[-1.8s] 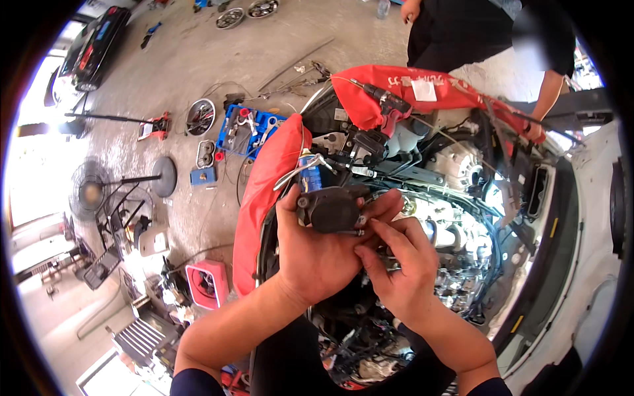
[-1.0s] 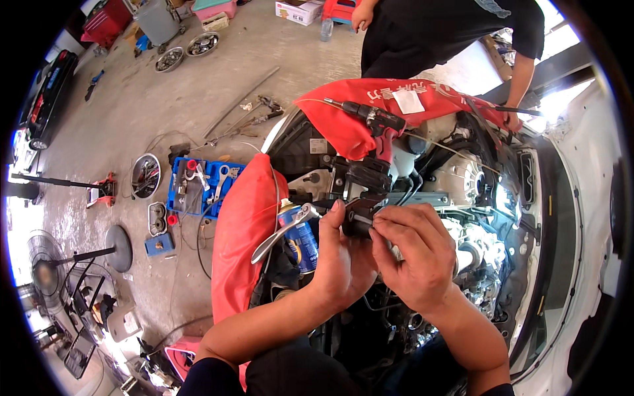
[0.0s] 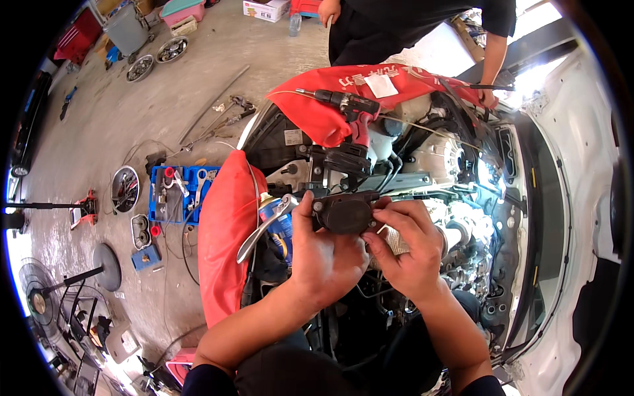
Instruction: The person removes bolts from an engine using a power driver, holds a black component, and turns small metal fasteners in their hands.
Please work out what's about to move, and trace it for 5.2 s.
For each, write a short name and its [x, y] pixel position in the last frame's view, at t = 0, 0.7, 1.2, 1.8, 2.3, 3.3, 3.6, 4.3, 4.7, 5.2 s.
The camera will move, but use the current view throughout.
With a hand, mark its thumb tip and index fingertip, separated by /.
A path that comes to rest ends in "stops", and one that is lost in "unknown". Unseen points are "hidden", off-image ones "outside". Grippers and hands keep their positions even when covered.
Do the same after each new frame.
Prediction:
black cylindrical engine component: [346, 213] [351, 215] [359, 217] [349, 225] [352, 231] [342, 226] [337, 226] [361, 228] [352, 228] [358, 226]
small silver bolt: [378, 229] [382, 223] [384, 220] [374, 236] [385, 241] hidden hidden [378, 237] [376, 234] [374, 230]
left hand: [308, 194]/[368, 189] [314, 194]/[364, 196] [326, 191]/[363, 204] [312, 194]/[353, 207] [312, 196]/[357, 209] [306, 199]/[346, 209] [305, 204]/[333, 211] [335, 198]/[360, 213] [331, 202]/[342, 217] [346, 204]/[348, 218]
right hand: [371, 235]/[378, 215] [378, 225]/[382, 213] [380, 222]/[388, 219] [368, 233]/[381, 232] [388, 234]/[394, 232] [358, 248]/[366, 227] [356, 248]/[359, 222] [380, 236]/[380, 234] [362, 242]/[363, 240] [381, 230]/[379, 228]

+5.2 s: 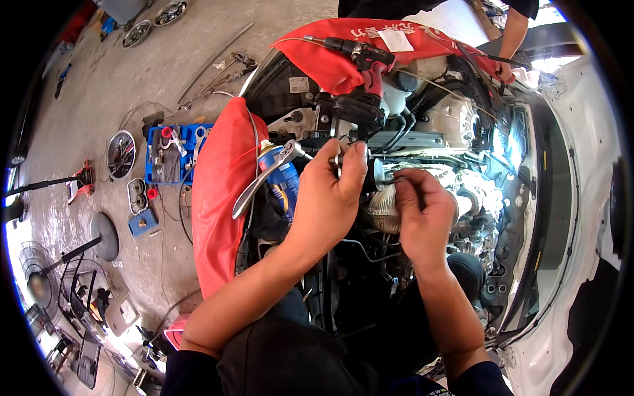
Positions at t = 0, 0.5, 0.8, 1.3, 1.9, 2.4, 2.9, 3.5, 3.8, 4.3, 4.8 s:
black cylindrical engine component: [371, 175] [367, 201] [368, 213] [355, 211] [354, 212] [359, 213] [355, 212] [357, 208] [346, 210] [353, 195] [355, 196]
small silver bolt: [389, 181] [433, 196] [434, 203] [416, 209] [409, 202] [409, 228] [418, 209] [401, 212] [404, 206] stops
left hand: [359, 147]/[359, 166] [351, 155]/[375, 172] [415, 224]/[415, 204] [397, 219]/[399, 201] [399, 216]/[395, 203] [403, 224]/[404, 213] [404, 219]/[410, 206] [399, 230]/[400, 207] [388, 213]/[399, 193] [390, 213]/[403, 193] [386, 205]/[400, 192]
right hand: [397, 182]/[395, 180] [446, 198]/[427, 185] [447, 206]/[435, 193] [413, 208]/[413, 201] [405, 203]/[404, 195] [396, 237]/[398, 202] [415, 221]/[423, 210] [403, 222]/[408, 214] [415, 218]/[414, 200] [403, 206]/[398, 198] [401, 207]/[394, 197]

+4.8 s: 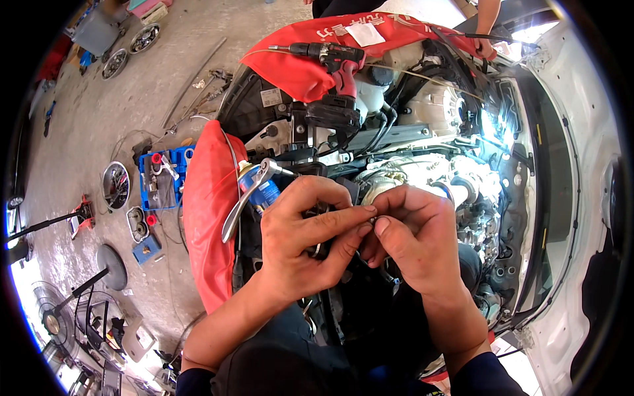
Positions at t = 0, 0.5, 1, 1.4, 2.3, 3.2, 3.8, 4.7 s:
black cylindrical engine component: [323, 218] [326, 224] [322, 225] [323, 224] [323, 226] [325, 222] [334, 228] [329, 223]
small silver bolt: [372, 222] [378, 233] stops
left hand: [359, 221]/[369, 209] [363, 239]/[381, 221] [361, 238]/[376, 220] [363, 239]/[375, 219] [360, 239]/[378, 222] [363, 239]/[374, 220] [365, 241]/[378, 225] [367, 245]/[375, 223]
right hand: [375, 222]/[367, 212] [386, 236]/[376, 221] [381, 239]/[371, 218] [378, 237]/[366, 223] [389, 234]/[367, 228] [387, 239]/[368, 240] [388, 230]/[369, 235] [397, 240]/[389, 224]

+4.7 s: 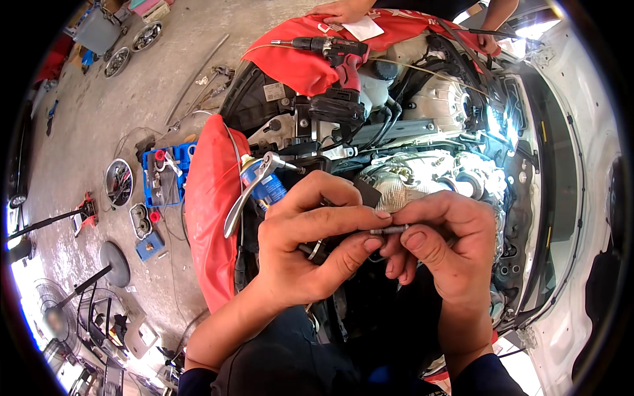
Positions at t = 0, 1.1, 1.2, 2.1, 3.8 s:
small silver bolt: [388, 230] [379, 233] [377, 232] [376, 236] [374, 241]
left hand: [374, 239]/[383, 215] [374, 245]/[373, 219] [372, 236]/[369, 208] [373, 250]/[371, 224] unknown
right hand: [406, 234]/[398, 217] [394, 236]/[389, 229] [394, 236]/[389, 229] [390, 242]/[379, 236] [392, 235]/[376, 250]

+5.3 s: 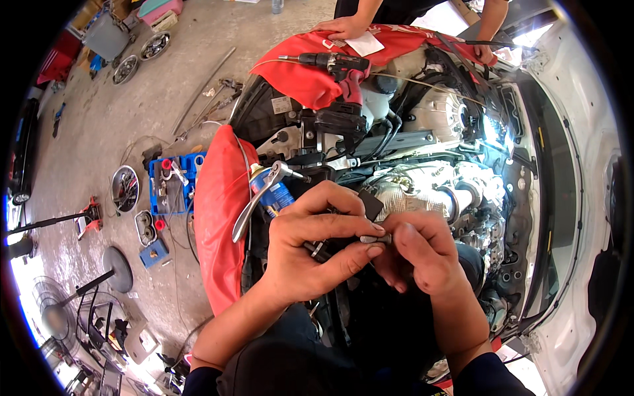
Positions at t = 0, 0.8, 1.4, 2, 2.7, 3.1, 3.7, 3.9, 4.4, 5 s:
black cylindrical engine component: [345, 220] [343, 224] [337, 216] [338, 217] [362, 251] [343, 237] [355, 232] [361, 231] [358, 230] [340, 225]
small silver bolt: [375, 239] [380, 234] [368, 230] [374, 230] [403, 242] [381, 246] [353, 251] [357, 251] [356, 252] [370, 255]
left hand: [373, 252]/[377, 230] [380, 250]/[380, 227] [370, 241]/[373, 219] [373, 239]/[375, 218] [390, 252]/[394, 237] [372, 257]/[379, 240] [362, 262]/[349, 244] [366, 263]/[351, 243] [366, 267]/[356, 247] [351, 259]/[352, 241]
right hand: [392, 232]/[375, 243] [403, 216]/[382, 235] [389, 216]/[374, 236] [395, 207]/[372, 231] [418, 211]/[403, 233] [386, 234]/[375, 256] [378, 243]/[357, 260] [377, 248]/[362, 264] [381, 243]/[365, 254] [367, 237]/[355, 257]

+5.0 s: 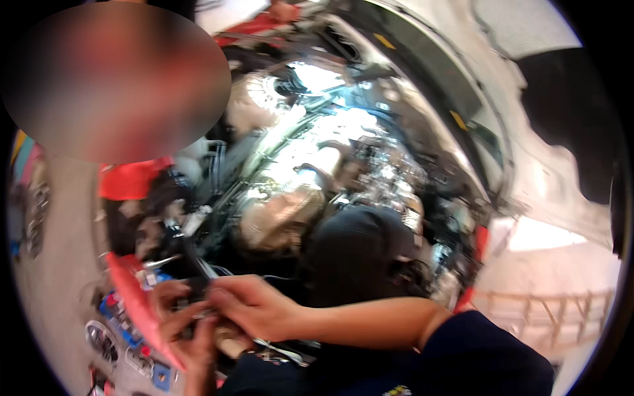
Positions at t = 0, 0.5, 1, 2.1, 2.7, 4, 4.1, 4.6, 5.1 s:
black cylindrical engine component: [191, 295] [215, 291] [217, 314] [215, 304] [212, 298] [226, 300] [227, 296] hidden hidden
small silver bolt: [225, 306] [236, 302] [243, 294] [242, 295] [240, 292] [259, 286] [255, 284] hidden hidden
left hand: [222, 313]/[209, 302] [243, 307]/[231, 295] [246, 307]/[237, 287] [240, 300]/[232, 290] [236, 298]/[229, 287] [249, 297]/[243, 288] [248, 293]/[242, 285] [250, 294]/[243, 290] [253, 279]/[244, 281]
right hand: [216, 291]/[224, 310] [237, 288]/[238, 294] [247, 284]/[249, 283] [241, 290]/[246, 285] [247, 293]/[248, 284] [255, 286]/[262, 286] [257, 280]/[261, 279] [285, 252]/[278, 234] [272, 236]/[265, 231]

